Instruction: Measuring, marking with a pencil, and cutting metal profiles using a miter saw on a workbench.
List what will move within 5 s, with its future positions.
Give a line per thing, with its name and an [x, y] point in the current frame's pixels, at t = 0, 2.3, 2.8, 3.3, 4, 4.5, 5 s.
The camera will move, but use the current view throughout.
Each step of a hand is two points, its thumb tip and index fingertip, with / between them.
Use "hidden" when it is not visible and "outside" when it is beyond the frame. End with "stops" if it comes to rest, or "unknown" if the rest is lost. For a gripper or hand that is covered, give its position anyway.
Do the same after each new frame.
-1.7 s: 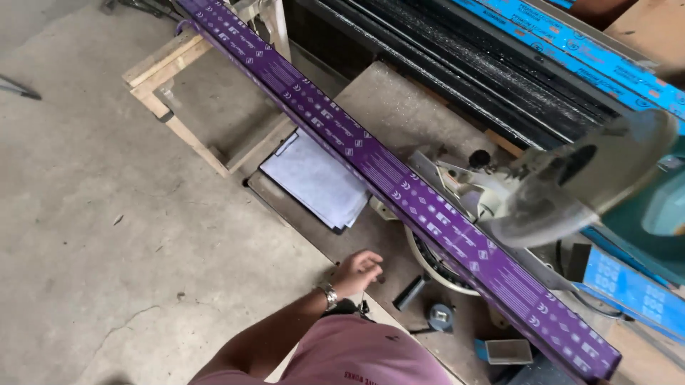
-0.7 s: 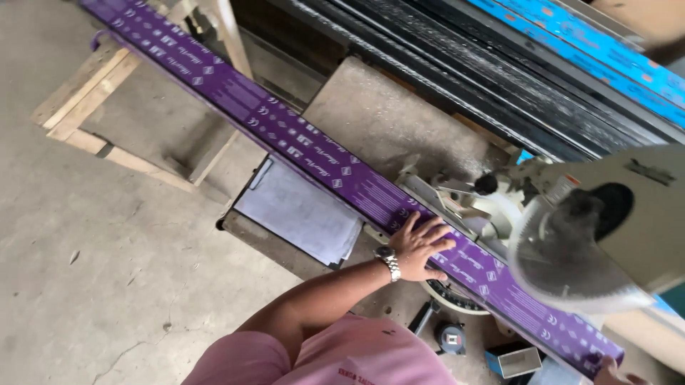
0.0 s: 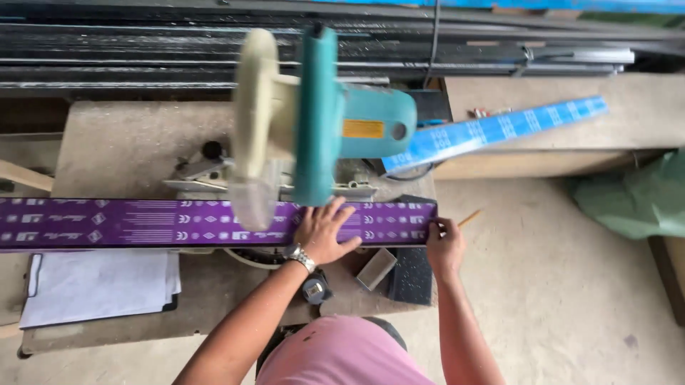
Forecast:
tape measure: [315, 290] hidden hidden hidden [464, 242] [438, 275] [303, 304]
yellow pencil: [467, 219] hidden hidden [373, 207] [462, 216] [436, 247] [303, 271]
left hand: [361, 241]/[354, 210] [17, 259]/[31, 263] outside outside [131, 207]/[104, 220] [49, 255]/[57, 256] [97, 274]/[111, 260]

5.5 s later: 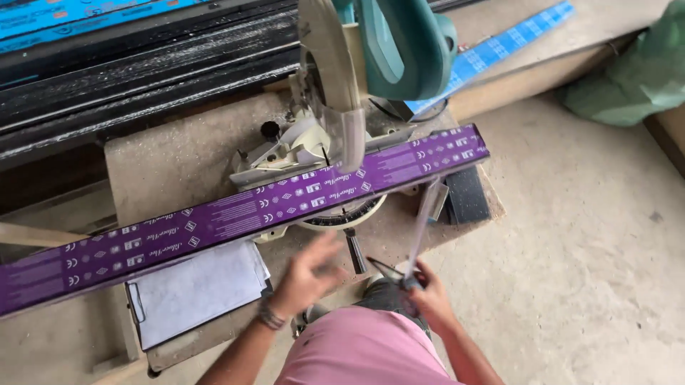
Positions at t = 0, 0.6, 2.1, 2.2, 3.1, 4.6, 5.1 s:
long purple metal profile: [219, 220] [225, 227] [193, 339] [196, 332] [220, 276] [195, 233] [195, 233]
tape measure: [413, 281] [396, 236] [377, 228] [377, 228] hidden [301, 241] [251, 269]
yellow pencil: hidden hidden [507, 268] [482, 285] hidden hidden hidden
left hand: [342, 270]/[334, 235] [242, 244]/[223, 196] unknown
right hand: [406, 289]/[411, 258] [390, 229]/[408, 216] [479, 289]/[478, 282] [454, 305]/[456, 296] [473, 211]/[463, 212] unknown

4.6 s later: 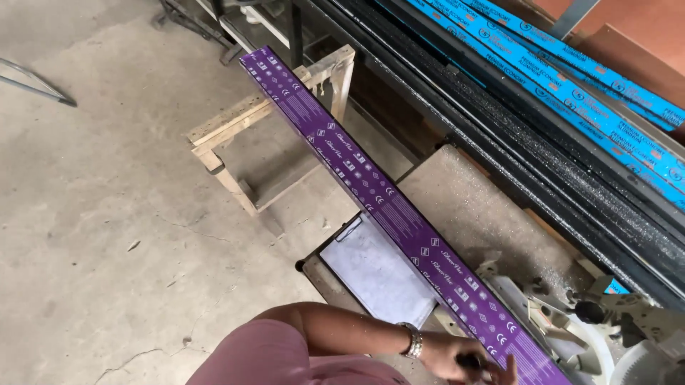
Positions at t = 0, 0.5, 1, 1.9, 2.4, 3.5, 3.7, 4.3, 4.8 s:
tape measure: [472, 366] [428, 327] [388, 235] [552, 380] outside outside outside outside outside
yellow pencil: hidden hidden hidden [580, 383] outside outside outside outside outside
left hand: [477, 380]/[481, 377] [400, 298]/[404, 280] [313, 127]/[307, 133] [343, 149]/[327, 134] outside outside outside outside outside

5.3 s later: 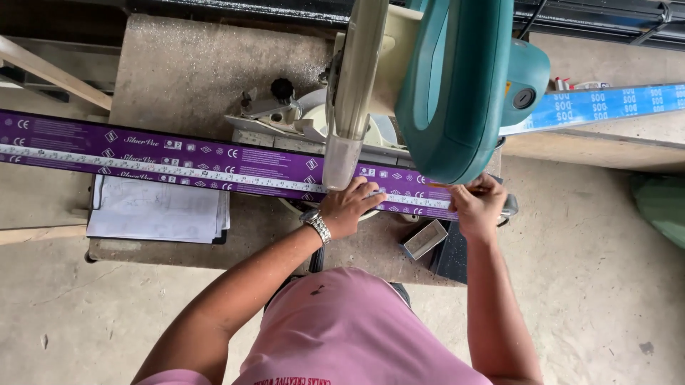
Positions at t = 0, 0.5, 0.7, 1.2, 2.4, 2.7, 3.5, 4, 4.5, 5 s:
tape measure: [507, 204] [507, 204] [507, 204] [507, 204] [507, 204] [507, 204] [498, 208] [513, 232] [256, 270] [295, 286]
yellow pencil: [449, 186] [425, 193] [424, 195] [425, 196] [426, 196] [427, 194] [491, 192] [534, 191] [307, 231] [335, 265]
left hand: [352, 212]/[382, 200] [351, 210]/[381, 201] [353, 210]/[380, 200] [354, 211]/[381, 200] [353, 210]/[382, 200] [353, 211]/[383, 199] [359, 207]/[385, 193] [261, 197]/[253, 201] [207, 249]/[221, 236] [208, 228]/[207, 190]
right hand: [446, 179]/[459, 191] [407, 190]/[410, 189] [402, 197]/[409, 192] [406, 195]/[415, 194] [408, 193]/[415, 196] [410, 190]/[413, 194] [473, 196]/[496, 181] [491, 214]/[506, 205] [263, 269]/[287, 250] [300, 276]/[317, 271]

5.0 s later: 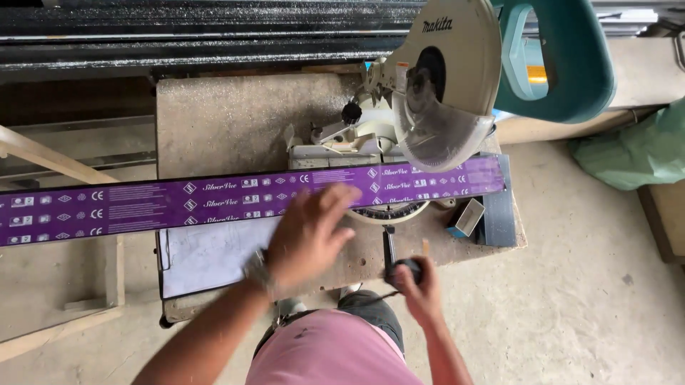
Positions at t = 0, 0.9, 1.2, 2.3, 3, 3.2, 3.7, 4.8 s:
long purple metal profile: [225, 199] [179, 184] [180, 184] [179, 181] [179, 182] [173, 182] [174, 182] [182, 179]
tape measure: [406, 273] [426, 234] stops
yellow pencil: [425, 249] [469, 169] hidden hidden hidden hidden hidden hidden
teal and beige miter saw: [476, 75] [476, 75] [476, 75] [443, 134] [447, 139] [449, 138] [454, 134] [445, 137]
left hand: [350, 229]/[356, 192] [310, 210]/[317, 159] [322, 205]/[322, 160] [322, 204]/[320, 160] [328, 205]/[321, 160] stops
right hand: [399, 268]/[407, 262] [431, 194]/[455, 168] [631, 75]/[613, 120] [491, 164]/[492, 157] [549, 148]/[488, 158] [545, 146]/[489, 159] [552, 119]/[500, 150] [494, 155]/[497, 165]

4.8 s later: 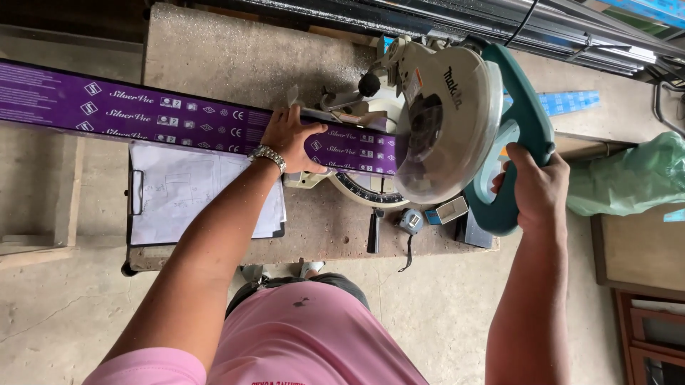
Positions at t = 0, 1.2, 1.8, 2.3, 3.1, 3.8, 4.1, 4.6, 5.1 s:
long purple metal profile: [166, 118] [167, 118] [168, 118] [186, 120] [215, 132] [208, 123] [191, 116] [204, 122] [134, 117]
yellow pencil: hidden hidden hidden hidden [501, 172] [483, 167] [478, 166] hidden hidden
teal and beige miter saw: [466, 123] [461, 129] [459, 129] [455, 132] [447, 137] [495, 106] [520, 68] stops
short purple profile offcut: hidden hidden hidden hidden hidden [479, 176] [415, 160] [509, 209] [398, 201]
left hand: [325, 175]/[325, 127] [322, 174]/[323, 129] [322, 174]/[324, 128] [323, 173]/[326, 128] [323, 171]/[326, 126] [321, 170]/[319, 125] [318, 169]/[323, 124] [317, 170]/[310, 127] [262, 218]/[246, 202]
right hand: [512, 149]/[511, 160] [501, 154]/[497, 170] [499, 155]/[496, 170] [494, 165]/[490, 179] [465, 182]/[471, 188] [593, 79]/[587, 59] [446, 161]/[454, 168] [522, 234]/[514, 236] [435, 232]/[432, 233]

